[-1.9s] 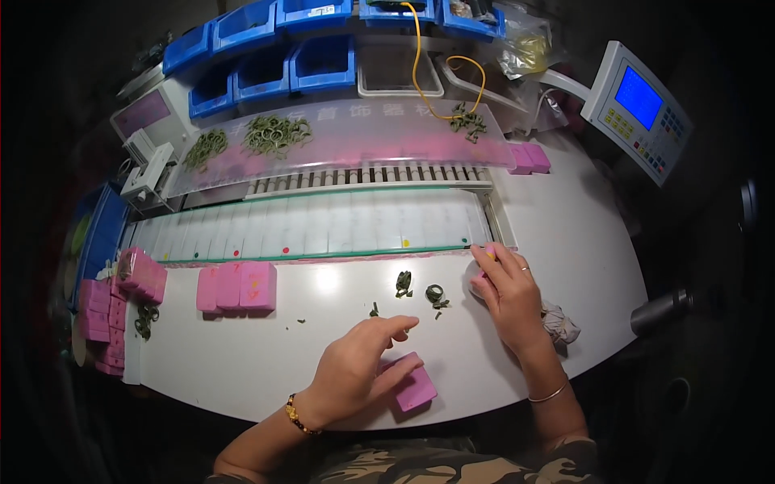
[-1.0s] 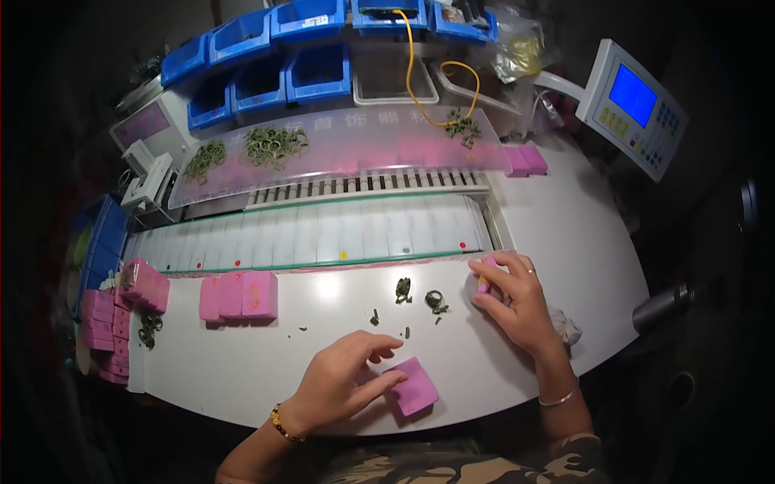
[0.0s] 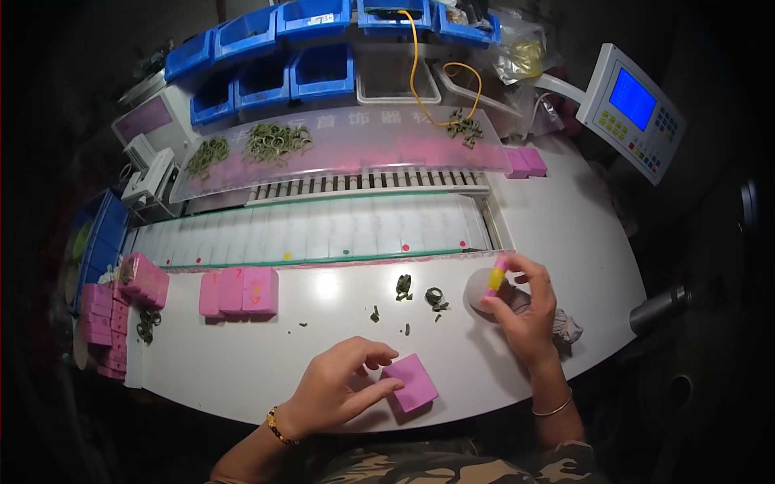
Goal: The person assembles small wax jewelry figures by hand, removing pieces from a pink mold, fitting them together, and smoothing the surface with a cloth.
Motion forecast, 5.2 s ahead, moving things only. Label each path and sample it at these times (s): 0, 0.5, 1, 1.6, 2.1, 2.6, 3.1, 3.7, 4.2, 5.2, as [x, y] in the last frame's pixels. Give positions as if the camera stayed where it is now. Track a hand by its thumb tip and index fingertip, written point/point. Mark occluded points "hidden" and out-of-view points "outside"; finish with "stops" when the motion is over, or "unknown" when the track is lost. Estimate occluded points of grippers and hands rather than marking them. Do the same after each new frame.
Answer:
pink rubber mold: [412, 382] [416, 382] [404, 363] [399, 358] [405, 364] [407, 364] [397, 360] [400, 360] [393, 354] [401, 337]
pink and yellow mold insert: [496, 280] [490, 289] [427, 374] [430, 384] [418, 374] [419, 374] [411, 371] hidden hidden hidden
left hand: [396, 386]/[391, 358] [413, 417]/[412, 386] [403, 390]/[385, 363] [405, 385]/[393, 369] [415, 394]/[399, 370] [417, 395]/[399, 368] [403, 394]/[395, 368] [411, 399]/[411, 372] [385, 370]/[374, 347] [391, 359]/[383, 331]
right hand: [487, 297]/[506, 266] [481, 310]/[497, 272] [416, 396]/[433, 348] [411, 406]/[437, 359] [399, 386]/[422, 350] [400, 387]/[422, 351] [396, 380]/[408, 345] [396, 384]/[401, 334] [400, 376]/[400, 335] [432, 340]/[434, 300]

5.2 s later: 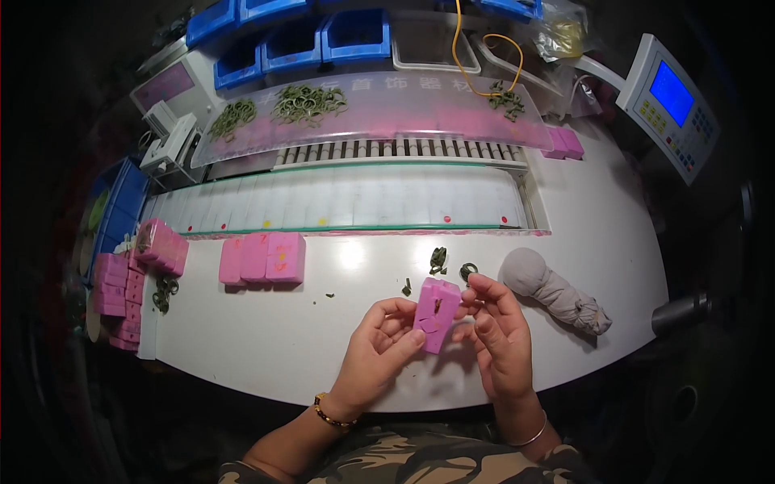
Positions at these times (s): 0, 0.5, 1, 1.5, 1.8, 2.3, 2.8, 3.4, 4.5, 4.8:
pink rubber mold: [436, 313] [446, 323] [434, 335] [428, 333] [421, 333] [426, 335] [428, 332] [420, 333] [453, 334] [445, 333]
left hand: [423, 337]/[415, 306] [428, 352]/[419, 318] [428, 354]/[417, 314] [405, 334]/[421, 313] [399, 332]/[421, 319] [414, 338]/[431, 324] [432, 361]/[434, 318] [417, 350]/[417, 314] [430, 342]/[420, 318] [448, 365]/[429, 323]
right hand: [468, 319]/[471, 277] [445, 336]/[448, 282] [430, 359]/[439, 316] [423, 360]/[437, 338] [421, 356]/[437, 335] [422, 355]/[440, 337] [428, 362]/[450, 317] [439, 350]/[441, 315] [441, 354]/[457, 298] [444, 349]/[451, 290]

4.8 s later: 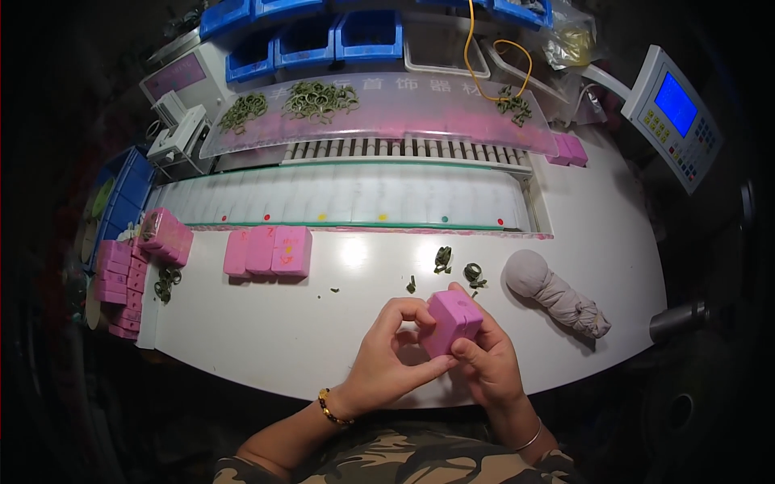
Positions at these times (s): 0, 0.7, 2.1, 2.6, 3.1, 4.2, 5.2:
pink rubber mold: [451, 323] [446, 321] [200, 188] [200, 188] [200, 188] [200, 188] hidden
pink rubber mold: [291, 250] [291, 250] [352, 282] [424, 333] [419, 324] [418, 329] [417, 334]
gray cloth powder pouch: [555, 294] [555, 294] [555, 294] [555, 294] [555, 294] [555, 294] [533, 283]
pink and yellow mold insert half: hidden hidden hidden hidden [421, 324] [424, 348] [441, 290]
pink and yellow mold insert half: hidden hidden hidden hidden hidden [436, 348] [459, 291]
green wax ring with stem: hidden hidden hidden hidden [423, 329] hidden [453, 293]
left hand: [448, 362]/[430, 320] [438, 351]/[424, 319] [370, 304]/[351, 263] [403, 359]/[418, 315] [398, 326]/[409, 312] [423, 379]/[428, 302] [421, 385]/[423, 293]
right hand: [445, 345]/[452, 288] [436, 342]/[444, 307] [443, 345]/[446, 317] [439, 348]/[429, 331] [439, 352]/[428, 339] [436, 357]/[436, 332] [526, 297]/[519, 261]

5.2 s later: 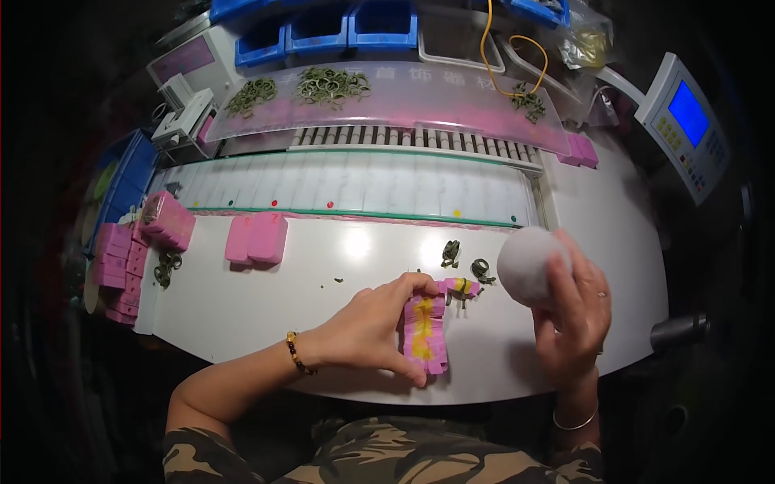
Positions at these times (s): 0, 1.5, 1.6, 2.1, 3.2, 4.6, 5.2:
pink rubber mold: [425, 329] [440, 360] stops
gray cloth powder pouch: [547, 284] [566, 312] stops
pink and yellow mold insert half: [452, 286] [454, 277] [448, 273] [430, 247] hidden hidden [427, 255]
pink and yellow mold insert half: [471, 288] [469, 287] [470, 279] [470, 245] [478, 248] [495, 248] [494, 256]
green wax ring with stem: [464, 289] [463, 283] [459, 275] [474, 239] [434, 231] hidden hidden
left hand: [425, 382]/[433, 287] [442, 348]/[445, 320] [440, 293]/[436, 257] [417, 219]/[438, 231] [434, 241]/[442, 240] [460, 67]/[451, 75] [427, 269]/[450, 239]
right hand: [539, 298]/[536, 260] [471, 293]/[464, 271] [472, 278]/[456, 263] [488, 242]/[476, 247] [500, 244]/[483, 240] [493, 244]/[488, 236] [504, 253]/[491, 235]

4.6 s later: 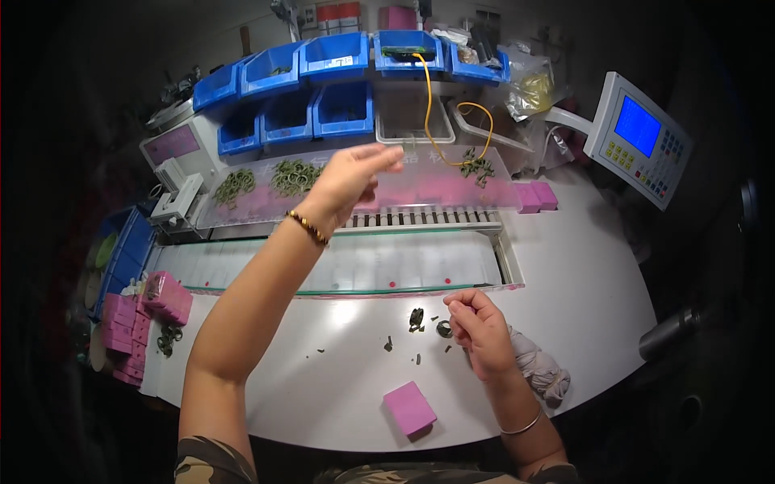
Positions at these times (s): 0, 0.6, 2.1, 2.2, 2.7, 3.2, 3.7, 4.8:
pink and yellow mold insert half: hidden [389, 323] [425, 372] [426, 372] [427, 363] [480, 328] [503, 341] [482, 324]
pink and yellow mold insert half: [455, 307] [452, 315] [441, 374] [442, 374] [432, 363] [487, 312] [511, 328] [489, 308]
left hand: [401, 157]/[399, 161] [391, 334]/[409, 308] [413, 379]/[422, 362] [417, 382]/[422, 361] [423, 382]/[427, 369] [414, 383]/[416, 357] [447, 371]/[461, 330] [393, 408]/[395, 382]
right hand: [450, 306]/[444, 299] [457, 312]/[445, 299] [447, 371]/[438, 364] [453, 368]/[437, 366] [422, 389]/[425, 351] [475, 340]/[476, 309] [502, 350]/[511, 325] [479, 335]/[488, 317]

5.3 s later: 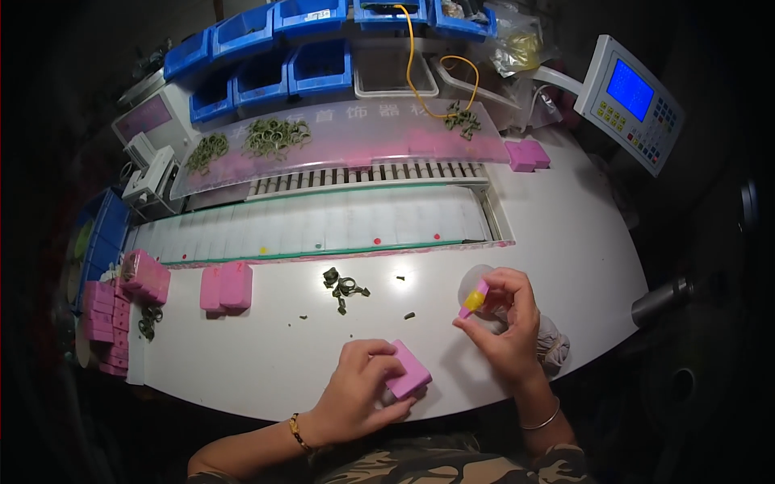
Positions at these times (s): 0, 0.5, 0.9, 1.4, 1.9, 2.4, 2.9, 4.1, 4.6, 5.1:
pink rubber mold: [406, 370] [395, 351] [389, 348] [398, 353] [402, 354] [397, 349] [389, 329] [235, 213] [198, 221] [198, 221]
pink rubber mold: [235, 286] [235, 286] [235, 286] [235, 286] [235, 286] [235, 286] [235, 286] [235, 286] [246, 284] [393, 341]
pink and yellow mold insert half: [469, 307] [407, 370] [409, 389] [405, 359] hidden hidden hidden hidden hidden hidden
pink and yellow mold insert half: [478, 293] [412, 360] [414, 377] [411, 350] hidden hidden hidden hidden hidden hidden
left hand: [407, 399]/[402, 368] [391, 372]/[373, 340] [390, 370]/[384, 354] [408, 384]/[393, 360] [415, 391]/[413, 369] [402, 381]/[391, 361] [381, 345]/[369, 319] [247, 214]/[231, 210] [257, 315]/[243, 260] [389, 363]/[384, 322]
right hand: [458, 321]/[487, 278] [399, 384]/[420, 340] [401, 396]/[420, 366] [399, 371]/[421, 336] [394, 378]/[419, 342] [396, 393]/[408, 322] [399, 348]/[412, 322] [423, 338]/[418, 328] [420, 344]/[417, 332] [416, 358]/[408, 345]

